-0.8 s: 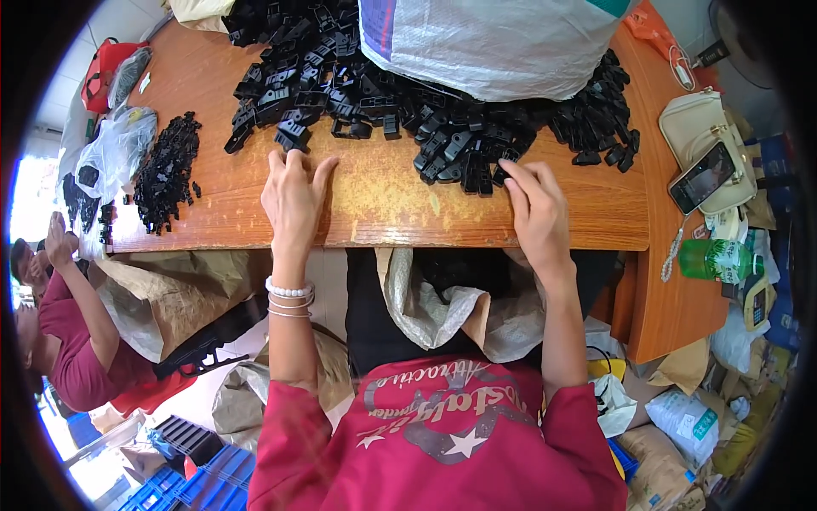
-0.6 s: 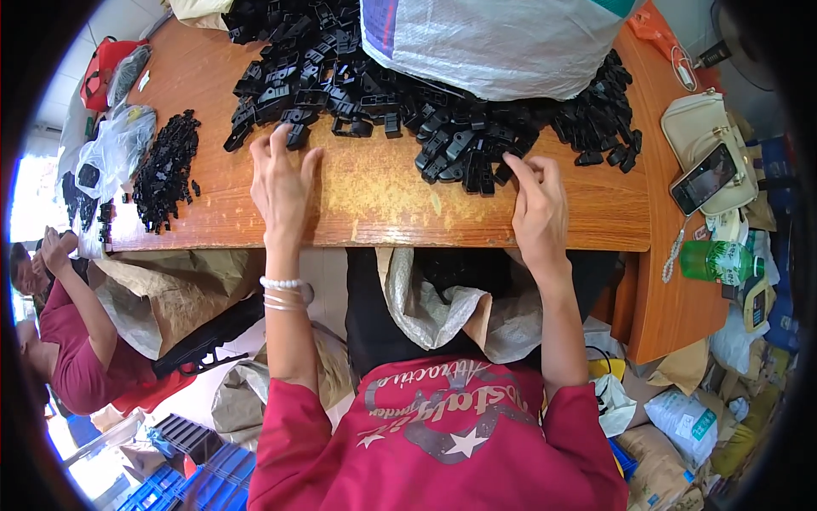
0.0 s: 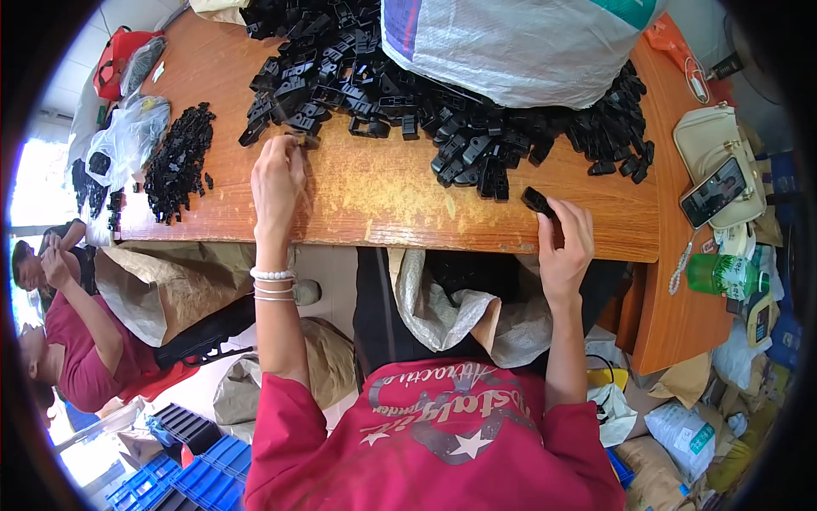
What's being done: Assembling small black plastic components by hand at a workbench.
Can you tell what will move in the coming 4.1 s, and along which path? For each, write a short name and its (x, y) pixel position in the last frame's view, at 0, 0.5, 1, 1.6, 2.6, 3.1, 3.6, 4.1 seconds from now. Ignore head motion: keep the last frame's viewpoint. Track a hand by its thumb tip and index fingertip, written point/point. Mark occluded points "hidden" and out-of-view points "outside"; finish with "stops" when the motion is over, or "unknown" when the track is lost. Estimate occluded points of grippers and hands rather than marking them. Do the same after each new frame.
black plastic buckle frame: (301, 139) (322, 145) (456, 225) hidden hidden hidden hidden hidden
black plastic buckle insert: (537, 202) (549, 205) (466, 226) hidden hidden hidden hidden hidden
black plastic buckle frame: (369, 128) (369, 128) (369, 128) (370, 126) (461, 240) (462, 238) hidden hidden
black plastic buckle insert: (500, 184) (500, 184) (500, 184) (500, 184) (471, 241) (471, 239) hidden hidden
black plastic buckle frame: hidden hidden (301, 140) (301, 140) (301, 140) (301, 140) (375, 179) (440, 221)
black plastic buckle insert: (486, 181) (486, 181) (486, 181) (486, 181) (486, 181) (486, 181) (486, 185) (459, 221)
left hand: (297, 150)/(292, 139) (322, 153)/(317, 127) (462, 243)/(450, 211) (371, 141)/(366, 123) (460, 258)/(464, 233) (457, 250)/(454, 223) (370, 174)/(370, 159) (449, 233)/(451, 212)
right hand: (544, 216)/(551, 200) (553, 220)/(562, 203) (484, 240)/(487, 216) (501, 219)/(504, 206) (484, 252)/(486, 240) (479, 248)/(482, 227) (483, 204)/(486, 185) (472, 241)/(471, 216)

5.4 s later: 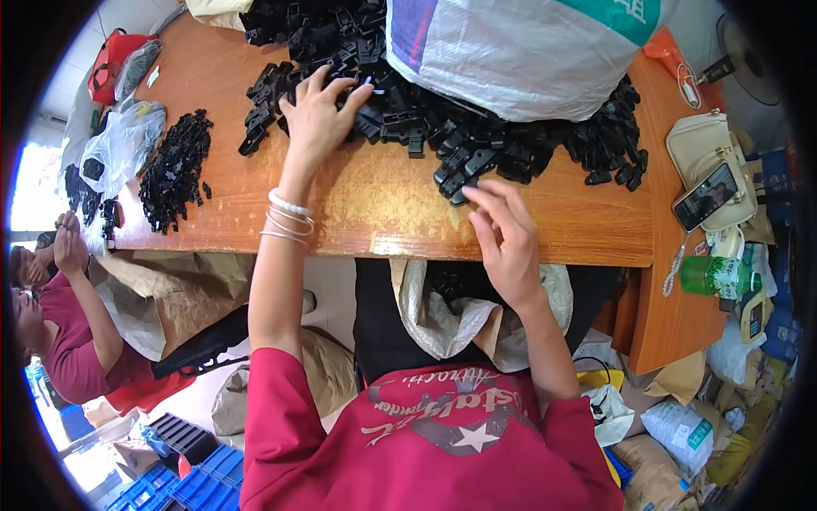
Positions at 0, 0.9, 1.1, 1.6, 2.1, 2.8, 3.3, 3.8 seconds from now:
bunch of black plastic parts: (342, 100) (349, 159) (349, 166) stops
black plastic buckle frame: hidden hidden hidden (431, 207) (433, 224) (451, 241) (457, 248) (467, 258)
black plastic buckle insert: hidden (469, 212) (483, 208) (512, 204) (503, 220) (496, 200) (491, 206) (506, 228)
left hand: (360, 90)/(342, 80) (405, 192)/(396, 180) (404, 201)/(402, 191) (441, 223)/(440, 191) (442, 238)/(438, 209) (455, 255)/(455, 234) (457, 263)/(448, 235) (460, 269)/(457, 239)
right hand: (472, 220)/(466, 197) (462, 220)/(471, 198) (476, 220)/(485, 198) (520, 216)/(523, 196) (513, 224)/(517, 204) (500, 229)/(502, 215) (493, 221)/(493, 201) (507, 246)/(510, 219)

